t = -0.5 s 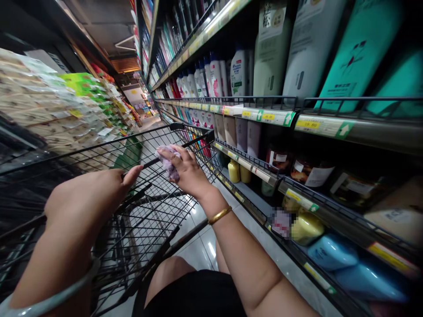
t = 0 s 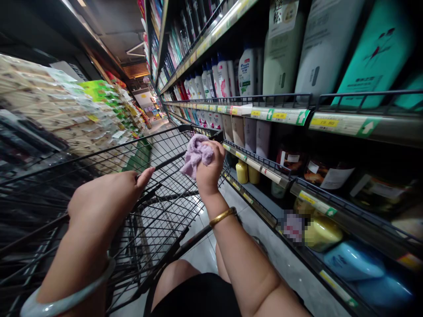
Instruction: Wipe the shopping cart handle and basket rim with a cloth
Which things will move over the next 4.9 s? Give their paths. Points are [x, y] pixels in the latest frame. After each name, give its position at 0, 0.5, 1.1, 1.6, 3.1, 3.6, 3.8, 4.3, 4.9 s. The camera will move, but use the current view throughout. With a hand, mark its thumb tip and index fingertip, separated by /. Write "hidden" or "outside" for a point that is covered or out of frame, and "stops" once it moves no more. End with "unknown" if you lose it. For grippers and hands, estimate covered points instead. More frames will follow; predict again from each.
light purple cloth: [196, 154] [197, 161] [203, 168] [197, 170] [205, 171] [207, 171] [189, 166] [165, 174] [149, 182]
black wire shopping cart: [129, 207] [131, 205] [128, 203] [131, 200] [129, 210] [126, 210] [122, 212] [117, 213] [108, 218]
left hand: [152, 170]/[135, 191] [154, 171]/[139, 191] [159, 162]/[141, 184] [161, 159]/[143, 178] [162, 160]/[143, 181] [163, 160]/[144, 181] [159, 164]/[143, 182] [120, 186]/[99, 211] [115, 191]/[108, 208]
right hand: [204, 152]/[200, 145] [199, 160]/[199, 153] [203, 166]/[205, 159] [196, 167]/[198, 159] [206, 166]/[206, 160] [208, 168]/[208, 162] [192, 166]/[190, 159] [173, 174]/[168, 166] [155, 183]/[148, 177]

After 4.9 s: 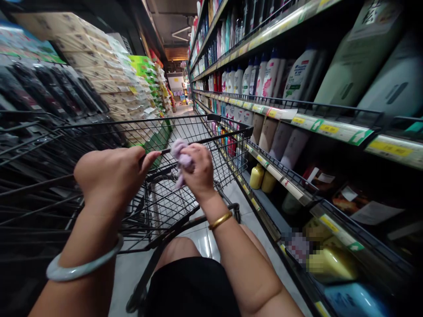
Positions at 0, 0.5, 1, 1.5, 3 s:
light purple cloth: [181, 158] [185, 159] [181, 161] [183, 163] [200, 170]
black wire shopping cart: [144, 178] [144, 180] [143, 180] [145, 180] [134, 166]
left hand: [156, 156]/[144, 170] [150, 157]/[144, 167] [143, 159]/[143, 167] [145, 161]/[147, 167] [174, 135]/[173, 145]
right hand: [185, 161]/[182, 152] [188, 161]/[185, 154] [184, 162]/[181, 154] [188, 165]/[185, 158] [199, 168]/[198, 162]

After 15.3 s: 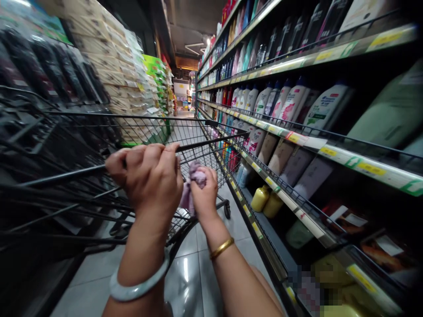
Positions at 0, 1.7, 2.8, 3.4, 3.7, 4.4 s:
light purple cloth: [193, 183] [167, 174] [182, 181] [174, 180] [173, 173] [187, 186]
black wire shopping cart: hidden [126, 165] hidden [143, 155] [151, 159] [162, 154]
right hand: [195, 181]/[195, 172] [169, 179]/[164, 167] [180, 181]/[179, 171] [174, 180]/[172, 170] [174, 180]/[171, 170] [190, 183]/[191, 175]

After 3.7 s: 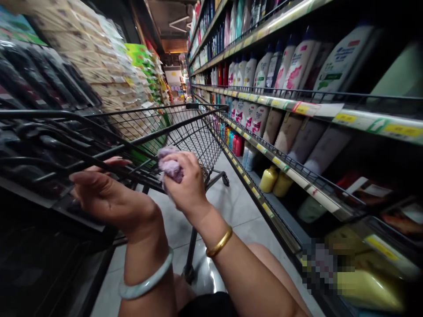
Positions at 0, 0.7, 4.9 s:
light purple cloth: [170, 166] [189, 177] [228, 171]
black wire shopping cart: [139, 154] [147, 148] [222, 147]
left hand: [83, 178]/[120, 174] [117, 158]/[147, 164] [236, 182]/[230, 168]
right hand: [172, 173]/[167, 163] [191, 174]/[191, 165] [227, 162]/[227, 161]

